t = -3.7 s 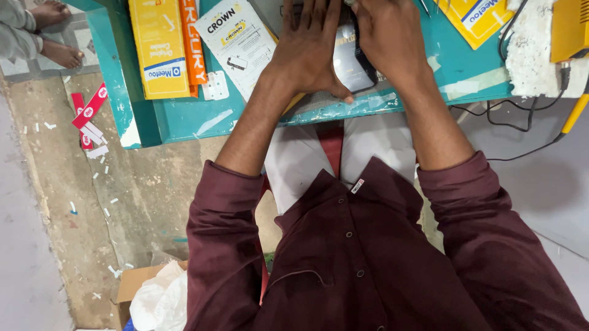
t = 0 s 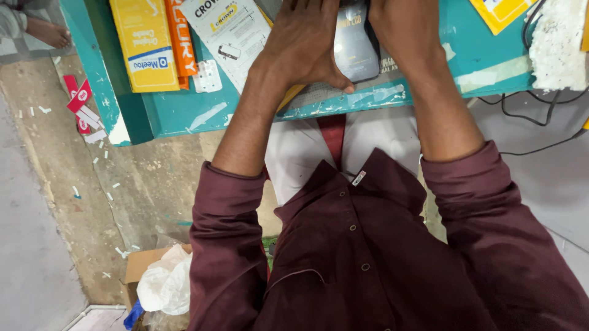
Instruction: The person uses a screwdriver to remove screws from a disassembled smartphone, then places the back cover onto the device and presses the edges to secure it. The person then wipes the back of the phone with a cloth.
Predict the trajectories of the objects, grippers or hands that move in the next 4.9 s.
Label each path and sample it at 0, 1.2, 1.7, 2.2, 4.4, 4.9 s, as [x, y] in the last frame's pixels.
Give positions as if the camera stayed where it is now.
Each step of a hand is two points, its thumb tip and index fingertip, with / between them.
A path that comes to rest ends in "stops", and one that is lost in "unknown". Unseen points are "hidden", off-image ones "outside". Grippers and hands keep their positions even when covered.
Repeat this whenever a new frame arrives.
small pale green cloth: hidden [373, 21] [358, 39] [352, 7] hidden hidden
left hand: [344, 87]/outside [329, 88]/[316, 18] [329, 85]/[315, 20] [333, 89]/outside outside unknown

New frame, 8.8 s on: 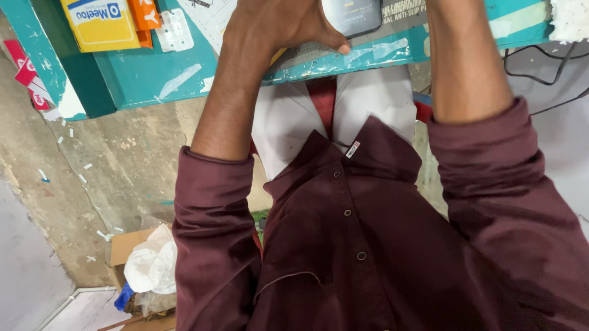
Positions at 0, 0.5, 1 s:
left hand: [341, 53]/[315, 8] [338, 54]/[313, 6] [329, 61]/outside

